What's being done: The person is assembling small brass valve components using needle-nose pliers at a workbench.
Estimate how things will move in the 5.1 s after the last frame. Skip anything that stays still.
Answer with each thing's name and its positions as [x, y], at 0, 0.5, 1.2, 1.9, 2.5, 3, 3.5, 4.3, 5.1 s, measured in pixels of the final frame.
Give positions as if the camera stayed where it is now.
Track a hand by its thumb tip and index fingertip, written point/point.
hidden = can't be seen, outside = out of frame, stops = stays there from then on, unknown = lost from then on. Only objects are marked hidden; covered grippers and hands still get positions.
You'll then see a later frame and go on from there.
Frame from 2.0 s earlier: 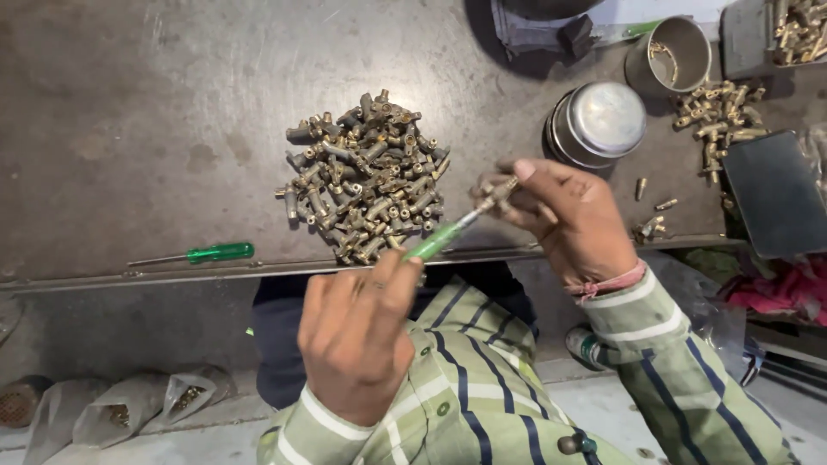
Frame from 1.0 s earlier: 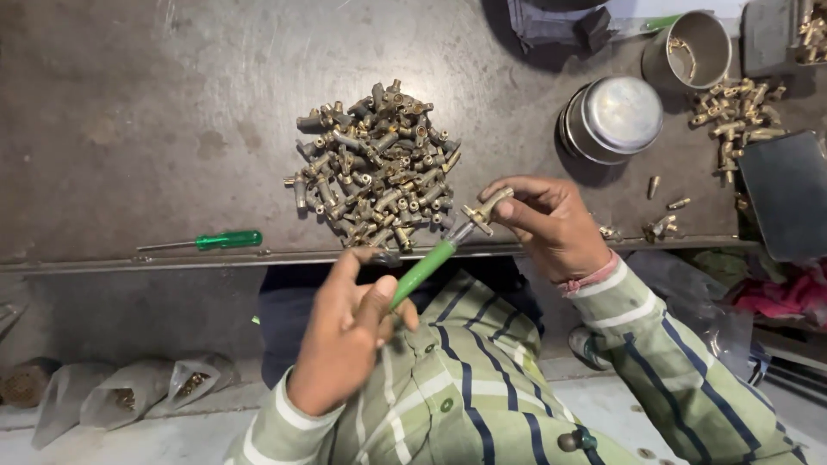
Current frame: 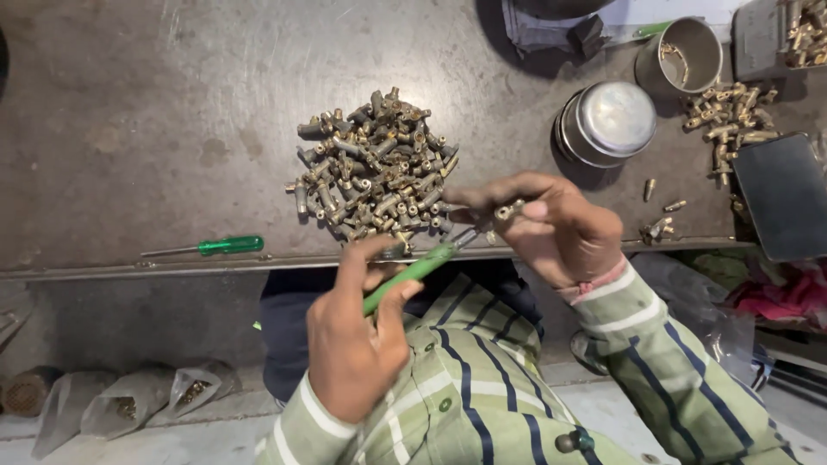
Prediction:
green-handled tool: [413, 274] [430, 272] [414, 252] [384, 247] [402, 270] [385, 298] [465, 274] [543, 311] [409, 260]
brass valve body: [504, 213] [572, 142] hidden hidden hidden hidden hidden hidden hidden
brass valve body: hidden hidden hidden [439, 180] [445, 215] [426, 245] hidden hidden [511, 182]
tapered brass valve plug: hidden hidden hidden hidden hidden hidden [486, 179] [464, 222] [482, 203]
left hand: [401, 281]/[391, 243] [404, 284]/[397, 242] [398, 253]/[396, 201] [371, 263]/[349, 228] [381, 292]/[364, 256] [371, 313]/[350, 278] [444, 291]/[409, 229] [422, 282]/[440, 215] [379, 287]/[372, 254]
right hand: [526, 208]/[489, 192] [587, 158]/[560, 146] [524, 175]/[505, 170] [483, 166]/[482, 159] [459, 240]/[463, 226] [438, 241]/[431, 214] [475, 245]/[451, 223] [513, 260]/[477, 236] [539, 161]/[517, 153]

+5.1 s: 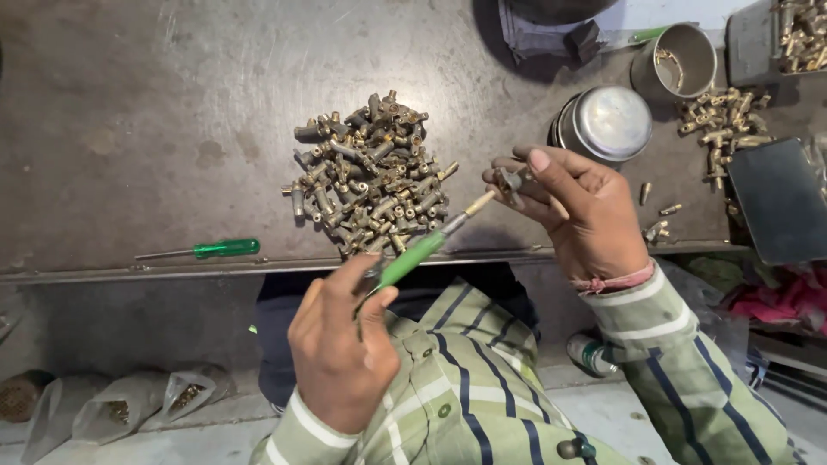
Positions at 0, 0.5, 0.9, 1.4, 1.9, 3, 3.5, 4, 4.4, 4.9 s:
green-handled tool: [407, 262] [414, 268] [404, 276] [432, 254] [425, 273] [415, 251] [413, 257] [433, 213] [405, 196] [354, 251]
brass valve body: [509, 183] [486, 214] [482, 220] [491, 203] [524, 179] [483, 203] [477, 217] hidden hidden hidden
left hand: [376, 289]/[369, 256] [384, 289]/[377, 245] [376, 297]/[365, 257] [407, 284]/[398, 245] [415, 284]/[399, 242] [385, 283]/[392, 248] [378, 291]/[391, 253] [422, 216]/[419, 159] [385, 217]/[365, 168] [343, 271]/[318, 235]
right hand: [537, 162]/[514, 154] [515, 206]/[494, 186] [512, 204]/[494, 176] [511, 202]/[495, 190] [542, 179]/[522, 174] [503, 210]/[486, 187] [498, 212]/[485, 199] [537, 177]/[520, 174] [494, 200]/[489, 190] [462, 182]/[465, 169]

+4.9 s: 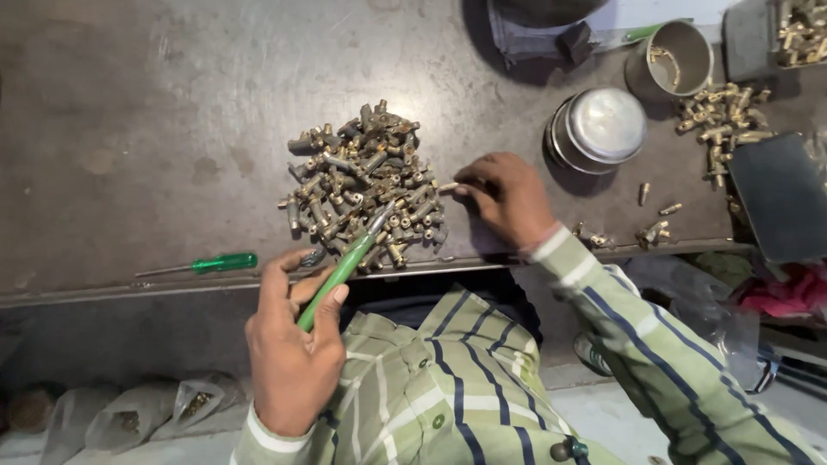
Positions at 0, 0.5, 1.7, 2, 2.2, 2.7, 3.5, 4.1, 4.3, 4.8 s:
green-handled tool: [345, 267] [356, 266] [428, 258] [408, 298] [377, 350] [413, 324] [527, 306] [515, 335] [516, 343] [514, 330]
brass valve body: [424, 204] [421, 208] [483, 215] [453, 247] [431, 285] [474, 241] hidden hidden hidden hidden
tapered brass valve plug: hidden hidden hidden hidden hidden [451, 264] [442, 233] [431, 259] [432, 270] [429, 255]
left hand: [334, 288]/[308, 252] [346, 285]/[319, 248] [404, 295]/[418, 254] [392, 318]/[382, 277] [368, 357]/[348, 334] [393, 338]/[376, 297] [427, 309]/[411, 242] [391, 327]/[396, 267] [395, 330]/[404, 272] [392, 317]/[405, 263]
right hand: [455, 191]/[457, 177] [454, 197]/[448, 183] [491, 210]/[476, 200] [449, 239]/[428, 236] [455, 231]/[433, 224] [470, 245]/[457, 223] [491, 263]/[464, 238] [478, 288]/[444, 267] [478, 294]/[444, 275] [477, 280]/[441, 262]

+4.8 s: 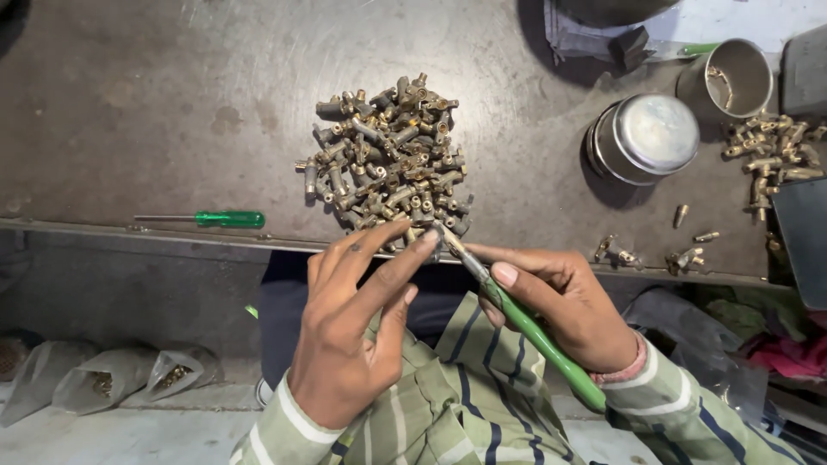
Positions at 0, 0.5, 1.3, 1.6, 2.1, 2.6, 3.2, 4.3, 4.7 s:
green-handled tool: [534, 333] [445, 276] [427, 281] [418, 285] [442, 287] [437, 289] [439, 294] [534, 195] [372, 267]
brass valve body: hidden hidden [496, 236] [502, 228] [509, 226] [545, 197] [512, 246] [631, 127] hidden
tapered brass valve plug: [451, 239] [459, 172] hidden hidden hidden [513, 225] hidden hidden hidden
left hand: [405, 296]/[431, 234] [430, 306]/[392, 243] [386, 311]/[389, 276] [392, 306]/[383, 270] [429, 296]/[418, 267] [429, 302]/[418, 263] [417, 306]/[411, 269] [504, 222]/[506, 160] [357, 286]/[338, 246]
right hand: [501, 272]/[462, 250] [473, 238]/[455, 224] [518, 224]/[499, 211] [527, 224]/[508, 201] [528, 223]/[516, 208] [566, 194]/[547, 181] [527, 244]/[513, 234] [548, 214]/[528, 216] [488, 223]/[483, 196]

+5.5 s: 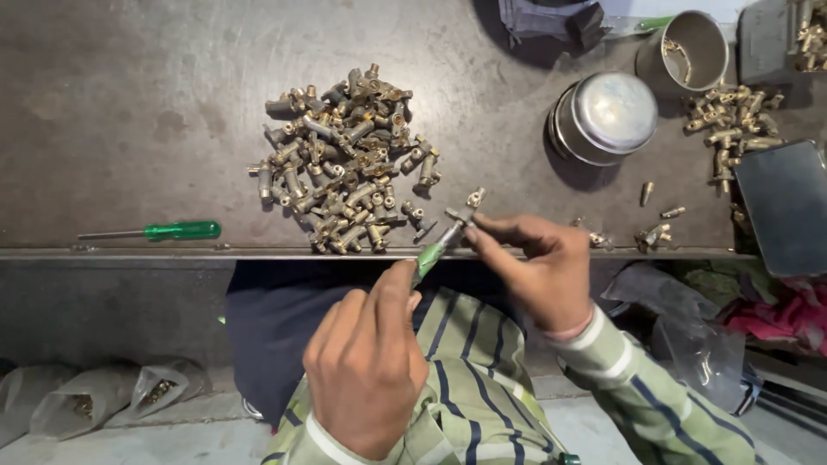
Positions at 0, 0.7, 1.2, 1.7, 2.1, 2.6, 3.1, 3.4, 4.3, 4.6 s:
green-handled tool: [424, 264] [385, 305] [440, 289] [529, 339] [535, 347] [475, 303] [410, 268] [411, 285] [418, 272] [433, 298]
brass valve body: [467, 212] [439, 243] hidden hidden hidden hidden [499, 196] [503, 230] [488, 220] [532, 194]
tapered brass valve plug: hidden hidden [472, 203] [446, 243] [451, 254] [448, 181] [477, 214] [482, 217] [496, 227] [500, 231]
left hand: [406, 297]/[404, 258] [373, 320]/[351, 285] [424, 301]/[388, 244] [399, 303]/[400, 235] [383, 315]/[426, 244] [441, 322]/[397, 236] [369, 299]/[372, 270] [379, 298]/[363, 255] [398, 302]/[385, 261] [403, 311]/[404, 271]
right hand: [476, 238]/[474, 221] [448, 238]/[440, 215] [469, 259]/[435, 244] [492, 287]/[465, 245] [493, 292]/[460, 257] [469, 246]/[450, 229] [528, 179]/[505, 169] [518, 230]/[497, 193] [515, 216]/[496, 207] [551, 199]/[524, 195]

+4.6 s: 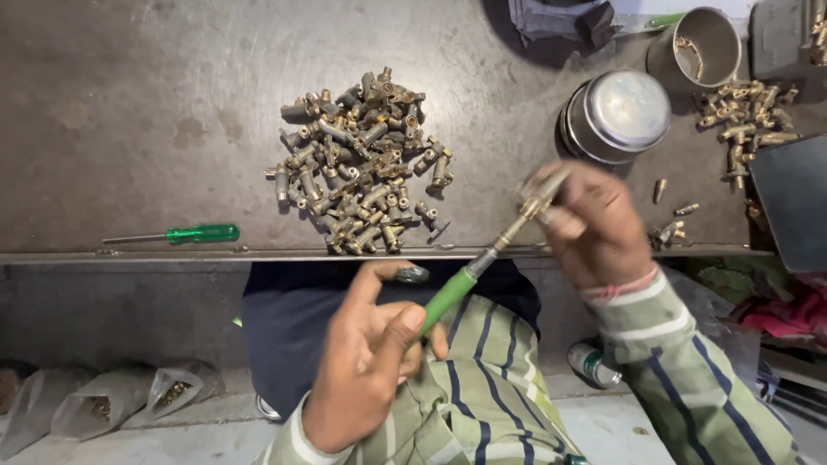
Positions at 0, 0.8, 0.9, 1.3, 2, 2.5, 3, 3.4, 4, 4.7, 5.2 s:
green-handled tool: [446, 300] [401, 268] [397, 282] [386, 287] [436, 283] [436, 296] [430, 291] [436, 276] [572, 104] [430, 268] [396, 325]
brass valve body: [543, 194] [465, 210] [462, 221] [455, 225] [490, 213] [540, 173] [491, 229] [485, 226] outside hidden hidden
brass valve body: hidden hidden hidden hidden hidden hidden hidden hidden hidden [490, 209] [461, 265]
tapered brass valve plug: [512, 231] hidden hidden hidden hidden [492, 222] hidden hidden hidden hidden hidden
left hand: [417, 312]/[416, 273] [375, 299]/[381, 271] [378, 307]/[370, 268] [369, 303]/[353, 255] [423, 297]/[411, 262] [416, 302]/[413, 265] [414, 299]/[401, 263] [412, 306]/[416, 269] [546, 166]/[516, 74] [414, 288]/[401, 243] [389, 330]/[367, 294]
right hand: [562, 199]/[535, 195] [493, 201]/[471, 199] [484, 211]/[467, 205] [490, 213]/[467, 199] [508, 212]/[487, 200] [564, 172]/[539, 163] [506, 228]/[494, 211] [499, 227]/[483, 212] [508, 176]/[492, 165] [506, 203]/[497, 194] [486, 225]/[463, 207]

